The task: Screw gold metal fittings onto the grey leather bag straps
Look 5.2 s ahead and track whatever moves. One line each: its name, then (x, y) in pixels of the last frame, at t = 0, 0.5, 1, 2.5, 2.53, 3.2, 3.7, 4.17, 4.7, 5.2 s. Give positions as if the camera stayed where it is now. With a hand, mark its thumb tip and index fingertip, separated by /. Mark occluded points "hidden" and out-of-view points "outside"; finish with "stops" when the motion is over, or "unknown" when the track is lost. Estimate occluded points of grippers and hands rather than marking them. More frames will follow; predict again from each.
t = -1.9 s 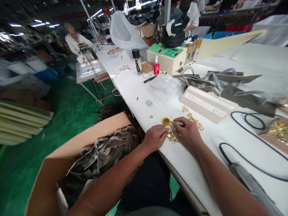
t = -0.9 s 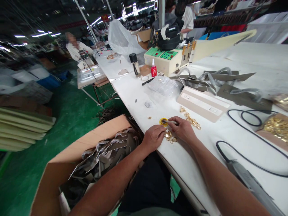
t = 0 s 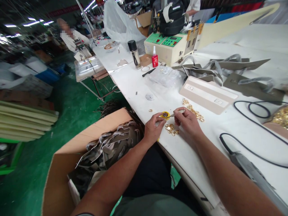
thin white-handled pick tool: (177, 113) (177, 113) (177, 114) (222, 102) (222, 102) (198, 103) (176, 115) (176, 116) (175, 114) (173, 115)
small gold metal fitting: hidden hidden hidden hidden hidden (171, 102) (158, 115) (166, 123) stops
left hand: (165, 122)/(162, 114) (165, 122)/(163, 114) (165, 122)/(163, 115) (182, 106)/(182, 102) (182, 106)/(183, 102) (172, 101)/(170, 102) (159, 115)/(158, 114) (166, 125)/(167, 124) stops
right hand: (175, 112)/(175, 114) (174, 112)/(174, 115) (171, 113)/(172, 116) (222, 97)/(216, 102) (221, 97)/(216, 102) (198, 99)/(195, 103) (170, 115)/(171, 114) (170, 116)/(171, 117) (170, 114)/(171, 114) (169, 115)/(169, 115)

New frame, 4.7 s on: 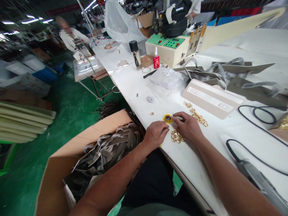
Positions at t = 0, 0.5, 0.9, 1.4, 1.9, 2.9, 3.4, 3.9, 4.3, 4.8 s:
thin white-handled pick tool: (178, 118) (176, 119) (181, 116) (185, 113) (183, 115) (179, 114) (184, 115) (181, 117) (181, 118) (191, 112)
small gold metal fitting: (169, 127) (169, 127) (167, 125) (166, 119) (166, 117) (173, 121) (167, 120) (168, 121) (168, 122) (172, 128)
left hand: (168, 129)/(169, 129) (168, 129)/(169, 129) (167, 127)/(168, 126) (167, 119)/(166, 117) (166, 118)/(165, 116) (176, 123)/(174, 122) (170, 122)/(167, 121) (171, 123)/(168, 120) (170, 123)/(168, 121) (172, 129)/(173, 128)
right hand: (172, 118)/(173, 118) (172, 119)/(171, 119) (175, 116)/(176, 116) (184, 114)/(182, 112) (182, 113)/(179, 114) (185, 114)/(181, 113) (180, 115)/(180, 115) (178, 116)/(178, 118) (176, 117)/(176, 119) (189, 109)/(189, 114)

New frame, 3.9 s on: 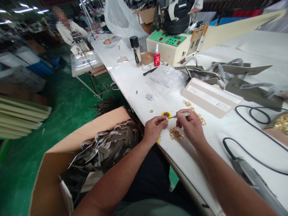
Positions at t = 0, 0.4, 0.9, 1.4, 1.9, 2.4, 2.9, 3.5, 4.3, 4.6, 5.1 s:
thin white-handled pick tool: (181, 115) (180, 115) (190, 110) (222, 106) (223, 104) (192, 110) (182, 116) (180, 118) (185, 113) (212, 106) (226, 105)
small gold metal fitting: (167, 119) (167, 120) (171, 126) hidden hidden hidden hidden hidden hidden hidden hidden
small gold metal fitting: hidden hidden hidden hidden (188, 101) (166, 114) (167, 122) (167, 123) (170, 127) (172, 128) hidden
left hand: (170, 120)/(167, 118) (170, 120)/(168, 119) (171, 127)/(172, 125) (177, 112)/(179, 109) (188, 101)/(187, 103) (167, 115)/(167, 113) (168, 123)/(166, 122) (168, 125)/(167, 123) (171, 128)/(172, 127) (173, 131)/(174, 129) (190, 108)/(190, 106)
right hand: (178, 114)/(177, 116) (175, 114)/(176, 117) (189, 107)/(189, 112) (219, 100)/(216, 108) (221, 99)/(217, 107) (191, 107)/(189, 110) (177, 115)/(177, 117) (176, 116)/(176, 119) (182, 110)/(182, 117) (211, 102)/(209, 107) (224, 100)/(219, 106)

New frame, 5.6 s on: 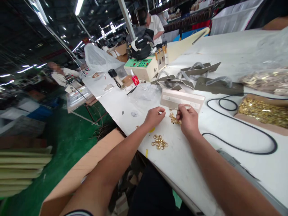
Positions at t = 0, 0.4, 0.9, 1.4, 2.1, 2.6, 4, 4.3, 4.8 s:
thin white-handled pick tool: (184, 108) (156, 126) (155, 128) (155, 128) (155, 128) (156, 122) (137, 116) (136, 114) (142, 116)
small gold metal fitting: (164, 112) (146, 132) (148, 134) (148, 133) (149, 134) (152, 138) hidden hidden hidden
left hand: (165, 113)/(166, 112) (148, 134)/(147, 131) (148, 136)/(149, 131) (148, 136)/(149, 131) (149, 137)/(150, 133) (153, 140)/(153, 137) (133, 120)/(134, 117) stops
right hand: (179, 105)/(180, 109) (151, 125)/(154, 127) (150, 128)/(153, 129) (150, 129)/(153, 130) (149, 130)/(153, 130) (157, 124)/(160, 121) (141, 117)/(141, 118) (136, 115)/(138, 115) (142, 116)/(143, 118)

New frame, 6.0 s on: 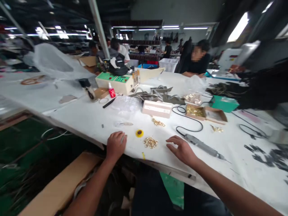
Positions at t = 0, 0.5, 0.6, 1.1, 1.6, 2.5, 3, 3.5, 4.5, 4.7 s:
grey leather strap panel with beige backing: (157, 109) (157, 109) (157, 109) (157, 109) (160, 109) (155, 214) hidden hidden (162, 183) (163, 187)
small gold metal fitting: hidden hidden hidden hidden hidden hidden hidden (165, 148) (167, 183) (168, 185)
left hand: (126, 136)/(127, 135) (135, 141)/(134, 140) (142, 144)/(140, 142) (143, 148)/(142, 144) (148, 176)/(148, 167) (151, 214)/(150, 200) unknown
right hand: (169, 144)/(166, 143) (201, 146)/(197, 140) (202, 146)/(197, 140) (187, 128)/(186, 123) (171, 103)/(172, 105) (165, 148)/(164, 146) (159, 147)/(157, 143) (167, 152)/(166, 150) (171, 185)/(170, 188) (170, 187)/(170, 190)

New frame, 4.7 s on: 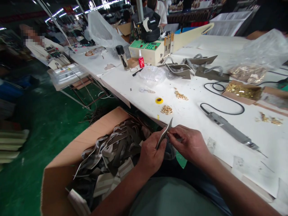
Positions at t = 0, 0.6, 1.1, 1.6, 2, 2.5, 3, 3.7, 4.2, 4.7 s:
grey leather strap panel with beige backing: (164, 134) (163, 136) (177, 139) (174, 138) (178, 139) (185, 143) (177, 153) (168, 156) (143, 142) (136, 133)
small gold metal fitting: (168, 133) (172, 136) (204, 145) (211, 147) (212, 147) (201, 145) (189, 143) hidden hidden hidden
left hand: (166, 140)/(169, 129) (168, 143)/(165, 137) (190, 151)/(184, 145) (189, 152)/(184, 146) (194, 153)/(188, 147) (194, 155)/(191, 146) (180, 144)/(182, 142) (172, 145)/(171, 133) (146, 130)/(150, 127) (136, 131)/(142, 130)
right hand: (169, 134)/(169, 137) (172, 137)/(170, 139) (205, 150)/(200, 146) (214, 150)/(207, 148) (214, 150)/(208, 148) (201, 149)/(197, 147) (189, 145)/(188, 145) (175, 142)/(171, 142) (149, 130)/(147, 133) (141, 91)/(140, 89)

